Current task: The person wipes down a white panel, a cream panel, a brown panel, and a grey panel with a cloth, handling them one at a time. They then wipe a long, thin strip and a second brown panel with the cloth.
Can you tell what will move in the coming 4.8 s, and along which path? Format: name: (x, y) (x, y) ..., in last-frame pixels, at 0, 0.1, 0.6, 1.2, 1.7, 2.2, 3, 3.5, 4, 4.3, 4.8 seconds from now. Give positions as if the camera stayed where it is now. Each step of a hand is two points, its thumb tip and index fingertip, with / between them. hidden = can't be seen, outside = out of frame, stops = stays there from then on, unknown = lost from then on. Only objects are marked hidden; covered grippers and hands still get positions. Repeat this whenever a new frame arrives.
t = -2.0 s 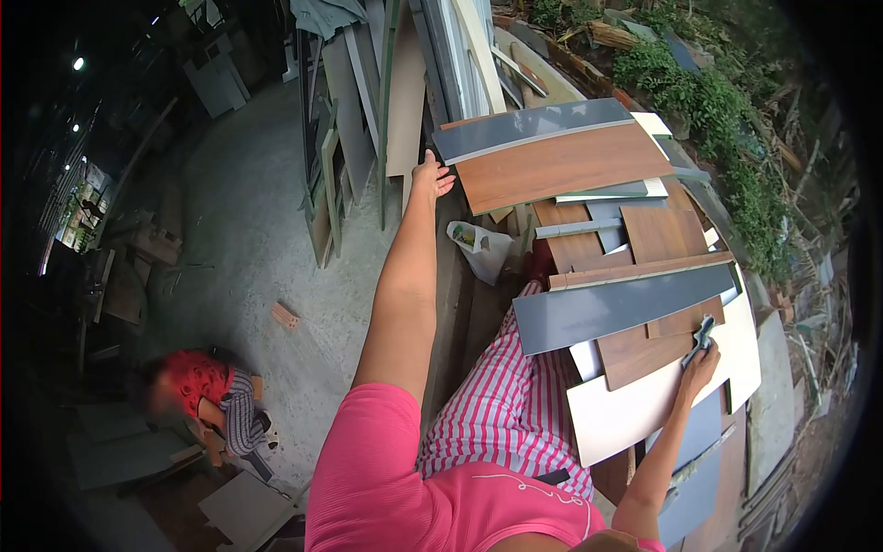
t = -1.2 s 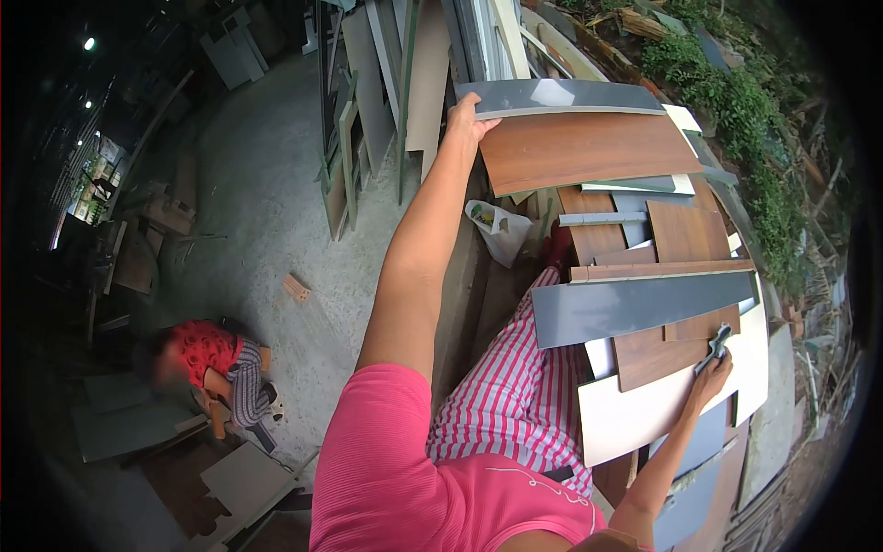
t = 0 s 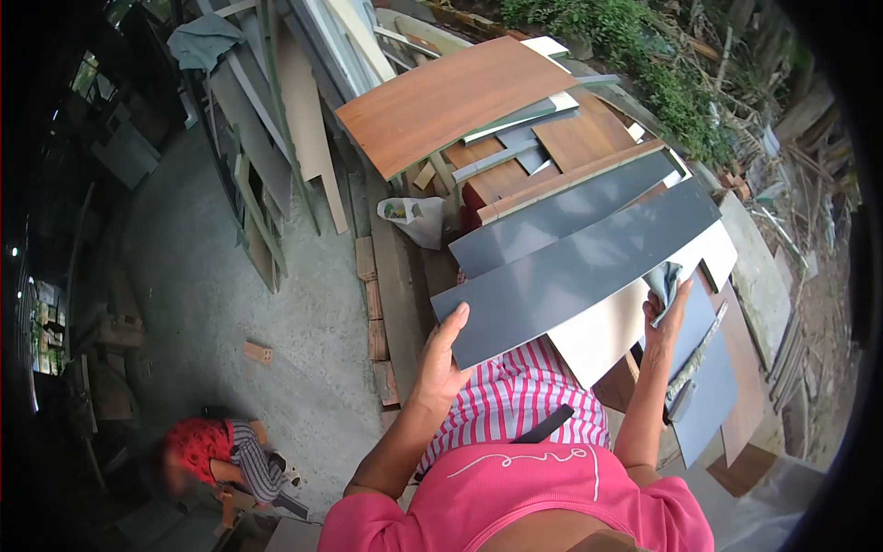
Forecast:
narrow grey panel: (593, 268) (596, 292) (589, 273) (584, 247) (595, 237) (586, 254) (577, 278) (589, 280) (614, 276) (605, 278) (602, 297)
small grey-blue cloth: (662, 286) (656, 303) (644, 280) (638, 252) (513, 289) (648, 183) (671, 172) (691, 205) (545, 299) (638, 248) (651, 271)
left hand: (463, 305)/(481, 297) (474, 326)/(489, 318) (488, 319)/(499, 311) (489, 290)/(498, 286) (476, 294)/(511, 287) (509, 307)/(514, 296) (515, 338)/(508, 324) (507, 338)/(516, 304) (506, 345)/(514, 313) (506, 348)/(514, 311) (512, 347)/(533, 345)
right hand: (687, 277)/(669, 276) (679, 277)/(659, 281) (652, 246)/(643, 260) (642, 228)/(654, 226) (525, 302)/(522, 288) (640, 190)/(644, 180) (665, 185)/(667, 164) (706, 210)/(702, 193) (556, 329)/(536, 308) (639, 263)/(631, 243) (648, 293)/(645, 279)

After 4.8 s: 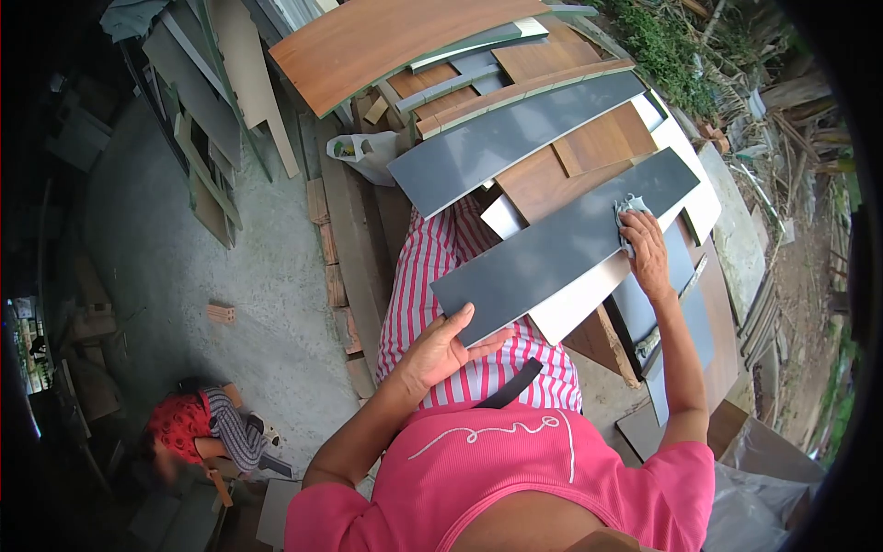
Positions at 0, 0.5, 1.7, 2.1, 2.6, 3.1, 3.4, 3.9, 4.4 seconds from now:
narrow grey panel: (573, 243) (573, 249) (603, 230) (586, 243) (584, 242) (579, 233) (574, 193) (574, 180) (574, 180)
small grey-blue cloth: (631, 218) (573, 237) (474, 293) (633, 209) (689, 210) (685, 212) (651, 207) (624, 210) (622, 210)
left hand: (466, 307)/(492, 300) (475, 312)/(487, 304) (484, 314)/(480, 299) (489, 315)/(480, 304) (489, 322)/(483, 304) (475, 304)/(487, 294) (484, 259)/(495, 251) (352, 186)/(365, 187) (295, 68)/(316, 71)
right hand: (626, 242)/(623, 227) (578, 274)/(568, 246) (507, 303)/(489, 286) (645, 224)/(640, 205) (696, 209)/(701, 200) (696, 213)/(691, 209) (668, 212)/(663, 206) (631, 208)/(633, 200) (632, 213)/(634, 202)

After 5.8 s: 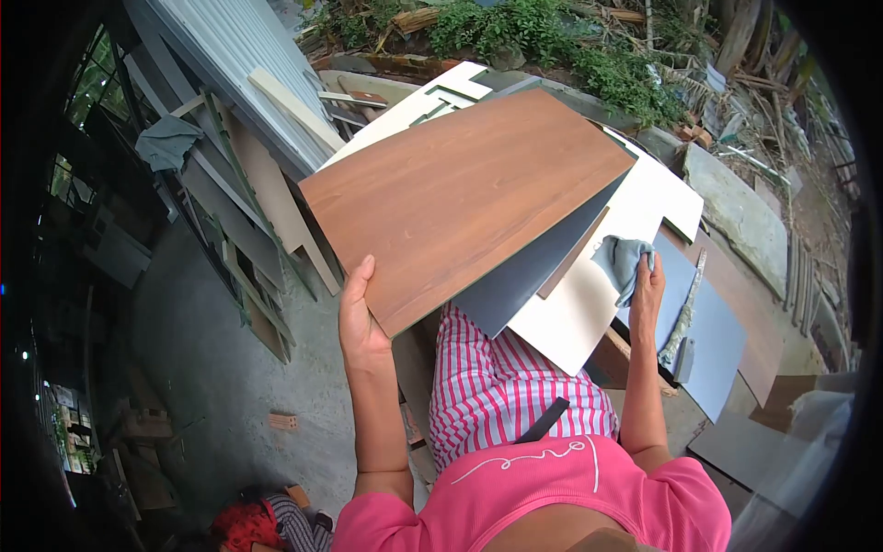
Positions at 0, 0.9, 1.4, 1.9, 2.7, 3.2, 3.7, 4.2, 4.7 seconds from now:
wide brown wood-grain panel: (466, 200) (540, 242) stops
small grey-blue cloth: (624, 262) (647, 239) (499, 290) (627, 174) (594, 142) (565, 204) (573, 252) (633, 180) (529, 255)
left hand: (370, 258)/(373, 243) (474, 321)/(481, 322) (468, 325)/(486, 335) (477, 330)/(498, 346) (480, 330)/(497, 348) (472, 326)/(492, 338) (478, 328)/(499, 345) (488, 336)/(501, 344) (488, 336)/(501, 342)
right hand: (644, 254)/(633, 247) (635, 230)/(643, 241) (496, 278)/(480, 253) (622, 182)/(617, 164) (585, 142)/(590, 129) (549, 227)/(554, 199) (571, 273)/(564, 246) (628, 184)/(634, 167) (534, 275)/(517, 249)

